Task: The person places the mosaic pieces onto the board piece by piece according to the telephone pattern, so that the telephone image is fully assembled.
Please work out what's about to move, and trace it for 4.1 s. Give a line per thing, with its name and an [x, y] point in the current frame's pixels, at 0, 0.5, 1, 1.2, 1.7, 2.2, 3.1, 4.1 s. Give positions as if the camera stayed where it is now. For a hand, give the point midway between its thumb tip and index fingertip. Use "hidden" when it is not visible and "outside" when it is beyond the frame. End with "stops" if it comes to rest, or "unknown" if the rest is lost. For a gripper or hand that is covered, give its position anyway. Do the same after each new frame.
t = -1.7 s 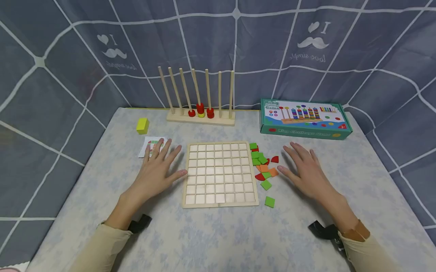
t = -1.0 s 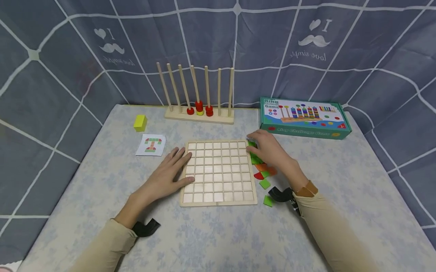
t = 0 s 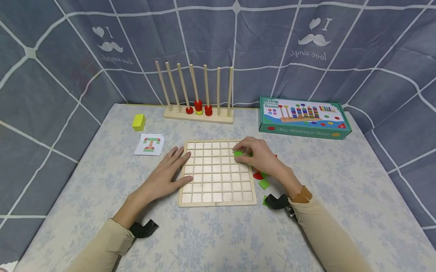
red quarter-circle tile: [254, 148] [254, 148] [254, 148] [254, 147] [253, 149] [248, 148] [234, 152] [233, 152]
right hand: [232, 156] [228, 159] [248, 145] [250, 146] [250, 149] [246, 146] [235, 152] [248, 146]

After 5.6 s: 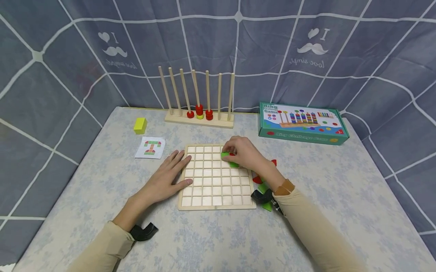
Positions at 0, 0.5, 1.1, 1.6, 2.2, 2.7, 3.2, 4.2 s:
green square tile: [259, 160] [259, 160] [259, 160] [259, 160] [259, 160] [243, 152] [218, 155] [216, 156]
right hand: [220, 156] [231, 151] [254, 159] [260, 161] [255, 161] [238, 154] [212, 156] [238, 155]

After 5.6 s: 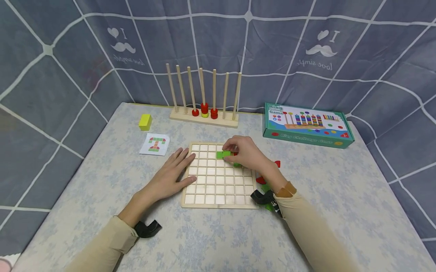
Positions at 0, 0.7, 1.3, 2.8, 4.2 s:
green square tile: [226, 154] [212, 155] stops
green square tile: [266, 160] [266, 160] hidden [234, 159] [203, 163]
right hand: [221, 155] [207, 156] [236, 151] [229, 160] [220, 158]

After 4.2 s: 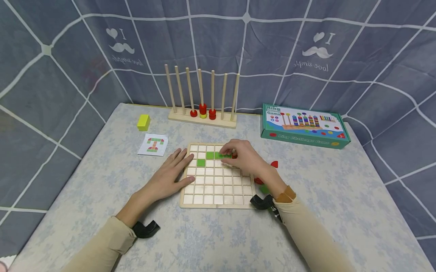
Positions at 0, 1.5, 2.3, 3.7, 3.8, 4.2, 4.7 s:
red quarter-circle tile: [275, 164] [267, 154] [207, 149] [202, 155] stops
right hand: [218, 158] [263, 155] [202, 150] [210, 154] [217, 154] [244, 159] [261, 174]

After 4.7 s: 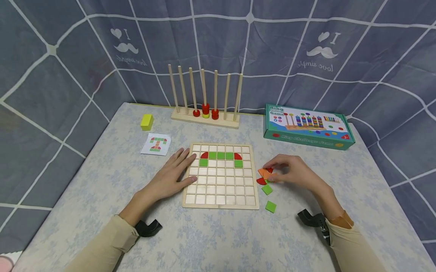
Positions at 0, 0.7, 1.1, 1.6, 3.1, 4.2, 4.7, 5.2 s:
orange square tile: [266, 175] [258, 170] [232, 163] [222, 163] stops
orange square tile: [275, 177] [275, 177] [275, 177] [275, 177] [275, 177] [277, 176] [245, 173] [222, 171]
right hand: [263, 174] [255, 171] [229, 165] [218, 166] [267, 169] [274, 177] [243, 174] [219, 172]

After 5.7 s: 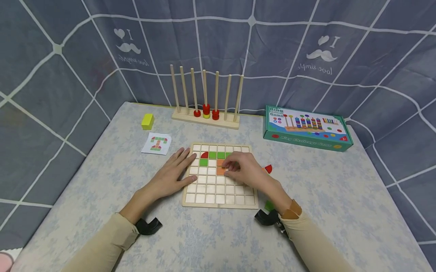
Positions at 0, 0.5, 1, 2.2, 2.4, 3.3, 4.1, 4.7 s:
orange square tile: hidden hidden [262, 172] [228, 176] [223, 177] stops
right hand: [221, 171] [252, 169] [262, 173] [227, 174] [222, 175] [219, 167] [252, 164] [264, 169]

